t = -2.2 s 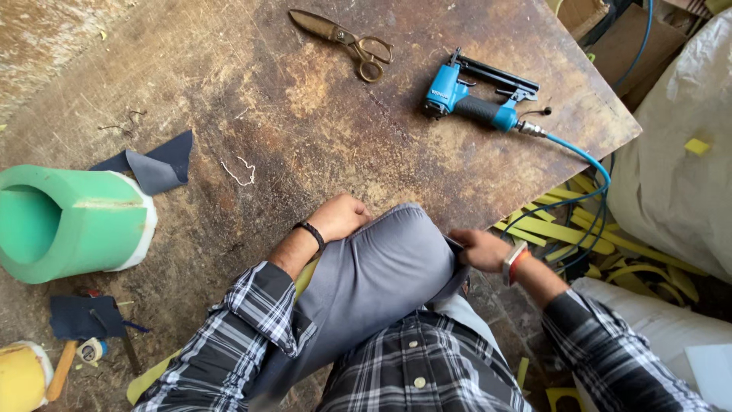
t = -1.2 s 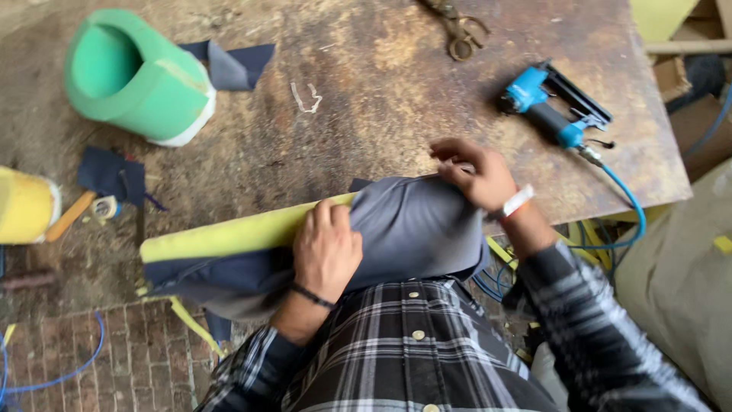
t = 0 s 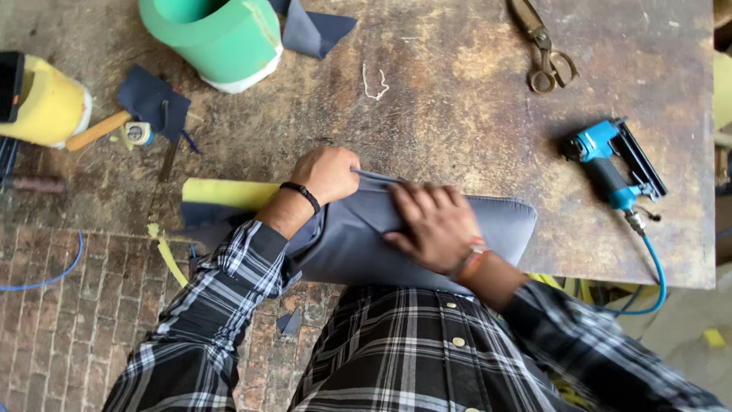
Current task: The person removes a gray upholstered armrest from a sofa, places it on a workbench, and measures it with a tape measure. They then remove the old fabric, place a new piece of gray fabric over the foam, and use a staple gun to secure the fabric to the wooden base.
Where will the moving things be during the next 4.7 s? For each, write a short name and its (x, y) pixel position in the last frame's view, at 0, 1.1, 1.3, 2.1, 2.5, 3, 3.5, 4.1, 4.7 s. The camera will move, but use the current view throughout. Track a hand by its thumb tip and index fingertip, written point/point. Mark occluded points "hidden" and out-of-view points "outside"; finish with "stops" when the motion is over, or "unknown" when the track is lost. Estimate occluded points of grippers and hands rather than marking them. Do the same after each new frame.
foam-padded wooden armrest with gray fabric cover: (360, 235) (333, 230) (330, 235) (312, 227) (351, 234) (350, 218) (340, 233) (359, 219) (353, 211)
left hand: (353, 177)/(357, 174) (190, 195)/(177, 176) (179, 187)/(178, 182) (172, 162)/(170, 181) (182, 164)/(180, 178) (165, 146)/(147, 149) (399, 218)/(391, 185) (448, 236)/(464, 202) (462, 232)/(476, 200)
right hand: (393, 237)/(404, 185) (286, 185)/(292, 177) (275, 183)/(284, 178) (231, 169)/(247, 166) (340, 197)/(336, 159) (249, 238)/(240, 173) (390, 285)/(372, 276) (450, 288)/(439, 266) (460, 293)/(458, 294)

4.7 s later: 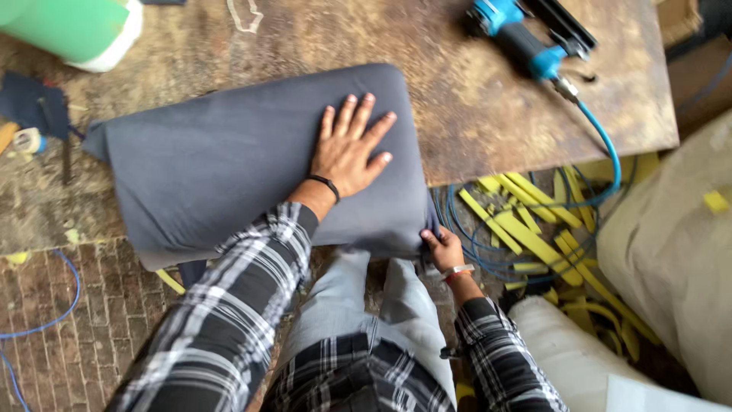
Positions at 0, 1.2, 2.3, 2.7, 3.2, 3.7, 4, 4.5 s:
foam-padded wooden armrest with gray fabric cover: (269, 166) (289, 148) (273, 159) (267, 163) (267, 171) (239, 192) (255, 164) outside
left hand: (386, 157)/(391, 114) (189, 223)/(191, 221) (245, 164)/(232, 128) (338, 223)/(320, 168) (247, 226)/(219, 233) (202, 251)/(199, 256) (201, 276)/(172, 240) outside
right hand: (420, 230)/(421, 232) (200, 191)/(188, 160) (213, 225)/(207, 174) (395, 193)/(442, 157) (385, 164)/(394, 159) (325, 242)/(326, 211) (442, 237)/(431, 156) outside

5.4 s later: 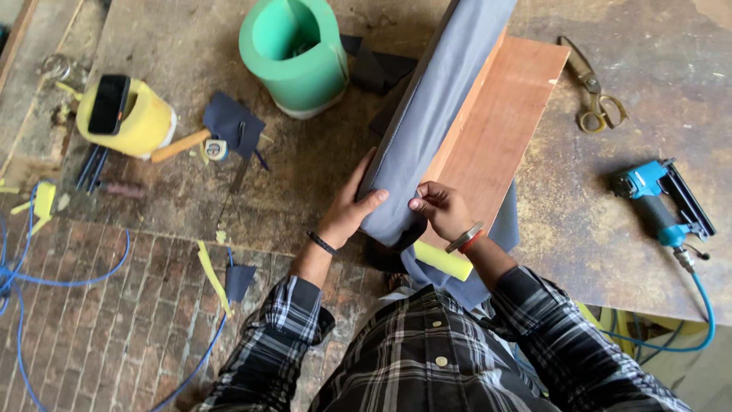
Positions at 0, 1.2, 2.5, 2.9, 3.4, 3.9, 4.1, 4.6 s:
foam-padded wooden armrest with gray fabric cover: (457, 132) (457, 138) (469, 135) (464, 114) (455, 119) (458, 112) (459, 115) (461, 118)
blue pneumatic staple gun: (661, 201) (586, 207) (530, 195) (573, 198) (573, 198) (573, 198) (573, 198) hidden
left hand: (388, 195)/(373, 149) (392, 178)/(351, 128) (408, 183)/(380, 119) (409, 158)/(386, 104) (442, 119)/(423, 66) (488, 35)/outside (495, 35)/outside (518, 4)/outside
right hand: (412, 203)/(413, 201) (557, 213)/(571, 202) (508, 210)/(528, 186) (512, 153)/(516, 140) (495, 67)/(476, 70) (517, 27)/(497, 28) outside outside

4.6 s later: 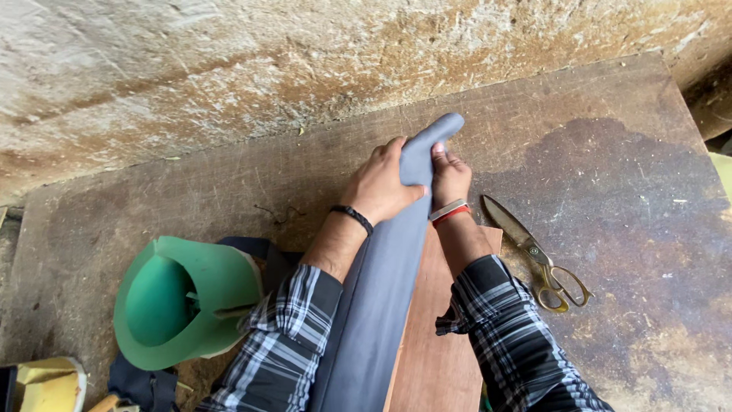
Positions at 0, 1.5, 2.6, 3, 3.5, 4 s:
foam-padded wooden armrest with gray fabric cover: (400, 315) (387, 325) (379, 359) (378, 348) (381, 328) (393, 348)
blue pneumatic staple gun: hidden (531, 340) (466, 311) (465, 312) stops
left hand: (421, 190)/(395, 140) (405, 166)/(398, 167) (304, 391)/(315, 334) outside/(286, 399) (349, 371)/(343, 316) (355, 376)/(362, 329)
right hand: (438, 143)/(427, 148) (516, 349)/(525, 353) (445, 339)/(438, 310) (390, 312)/(376, 324) (384, 290)/(374, 299) (425, 315)/(443, 280)

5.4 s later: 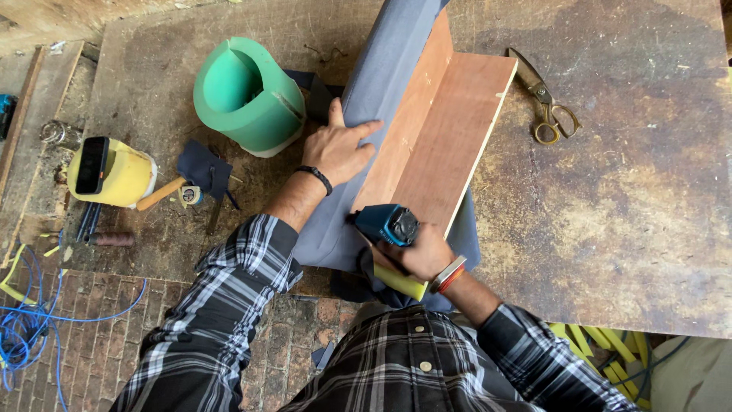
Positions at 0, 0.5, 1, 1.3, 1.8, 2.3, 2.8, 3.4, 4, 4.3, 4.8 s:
foam-padded wooden armrest with gray fabric cover: (406, 143) (397, 145) (395, 153) (393, 149) (396, 149) (396, 151) (396, 145) (394, 148) (393, 146) (392, 142) (400, 139)
blue pneumatic staple gun: (389, 232) (456, 150) (453, 148) (453, 148) (453, 148) (453, 148) (453, 148) (479, 81) (471, 65) (449, 108) (429, 168)
left hand: (369, 150)/(377, 119) (371, 145)/(349, 95) (404, 80)/(383, 35) (416, 62)/(400, 12) (419, 64)/(402, 14) (403, 85)/(399, 35) (413, 86)/(429, 41) (407, 91)/(423, 37) (405, 98)/(421, 38) (393, 84)/(396, 36) (372, 113)/(363, 64)
right hand: (388, 242)/(398, 236) (437, 167)/(434, 139) (443, 51)/(434, 66) (438, 80)/(429, 95) (442, 54)/(432, 73) (442, 57)/(431, 76) (425, 136)/(432, 137) (459, 106)/(467, 113) (444, 102)/(448, 113) (423, 144)/(428, 154) (412, 184)/(416, 194)

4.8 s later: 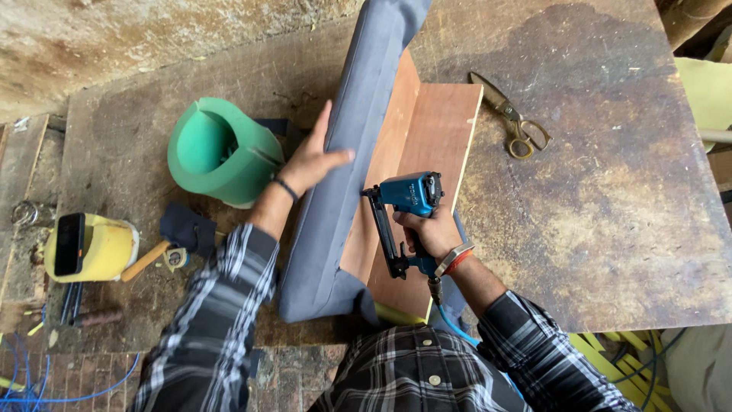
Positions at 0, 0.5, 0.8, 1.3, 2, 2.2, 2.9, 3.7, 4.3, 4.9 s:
foam-padded wooden armrest with gray fabric cover: (377, 172) (374, 175) (372, 178) (380, 184) (369, 180) (371, 175) (290, 182) (250, 134) (223, 136) (289, 108)
blue pneumatic staple gun: (406, 217) (389, 253) (387, 289) (496, 262) (532, 281) (509, 337) stops
left hand: (346, 152)/(330, 105) (331, 217)/(313, 170) (330, 216)/(314, 170) (329, 233)/(306, 189) (324, 269)/(281, 249) (326, 265)/(290, 248) (170, 108)/(189, 46) (297, 253)/(222, 202) (125, 220)/(57, 179) (398, 182)/(332, 89)
right hand: (396, 216)/(401, 225) (389, 228)/(394, 231) (385, 249)/(392, 254) (482, 237)/(497, 231) (502, 231)/(504, 216) (463, 253)/(456, 235) (350, 250)/(350, 203) (296, 258)/(299, 163) (243, 235)/(209, 160) (359, 172)/(396, 82)

